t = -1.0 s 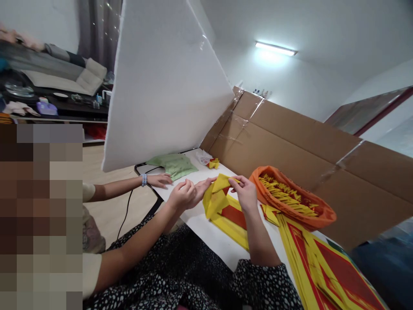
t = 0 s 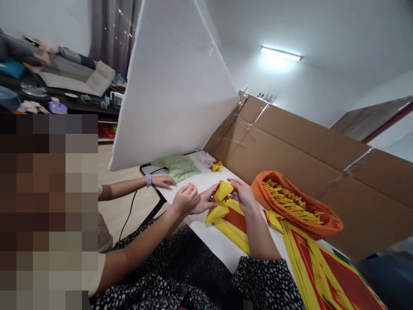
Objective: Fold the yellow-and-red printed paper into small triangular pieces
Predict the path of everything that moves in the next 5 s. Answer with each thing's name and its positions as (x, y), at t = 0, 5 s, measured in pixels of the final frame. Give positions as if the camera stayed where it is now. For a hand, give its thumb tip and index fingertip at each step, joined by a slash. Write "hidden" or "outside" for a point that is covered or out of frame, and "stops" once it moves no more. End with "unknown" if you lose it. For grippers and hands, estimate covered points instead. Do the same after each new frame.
yellow paper sheet with red-orange square: (236, 217) (252, 214)

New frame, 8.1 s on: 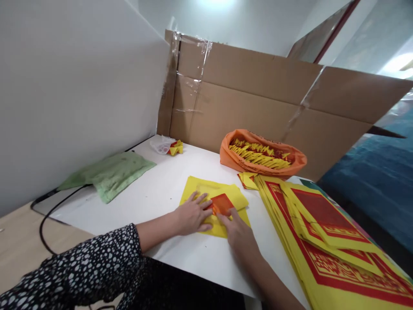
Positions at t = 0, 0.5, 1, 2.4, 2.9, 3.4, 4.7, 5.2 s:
yellow paper sheet with red-orange square: (222, 202) (225, 201) (227, 203) (215, 199) (216, 200) (222, 202) (219, 195) (215, 196)
left hand: (212, 229)/(213, 216) (202, 205)/(214, 203) (205, 215)/(229, 222) (194, 196)/(200, 190) (194, 196)/(200, 199) (212, 231)/(215, 210) (211, 194)/(212, 196) (208, 193)/(211, 193)
right hand: (227, 222)/(216, 212) (234, 217)/(229, 215) unknown

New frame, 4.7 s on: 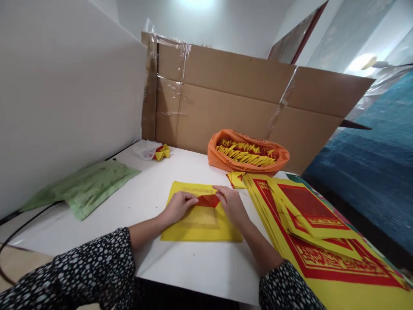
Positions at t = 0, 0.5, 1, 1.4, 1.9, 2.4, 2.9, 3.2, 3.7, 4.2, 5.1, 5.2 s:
yellow paper sheet with red-orange square: (206, 200) (204, 201) (203, 201) (204, 201) (202, 201) (202, 201) (218, 188) (200, 206) (201, 196) (202, 197) stops
left hand: (199, 200)/(200, 201) (196, 198)/(200, 198) (197, 198)/(201, 200) (200, 198)/(200, 204) (195, 200)/(197, 195) (203, 195)/(203, 195) (208, 181)/(207, 183) (193, 203)/(197, 206) (194, 212)/(205, 203) (200, 202)/(192, 201) stops
right hand: (218, 194)/(210, 190) (212, 209)/(206, 200) (210, 211)/(205, 198) (200, 228)/(201, 202) (199, 229)/(196, 205) (197, 228)/(202, 199) (223, 198)/(229, 182) (205, 220)/(193, 215) (202, 213)/(198, 214) (201, 215)/(196, 205) (186, 236)/(191, 212) (183, 236)/(190, 212)

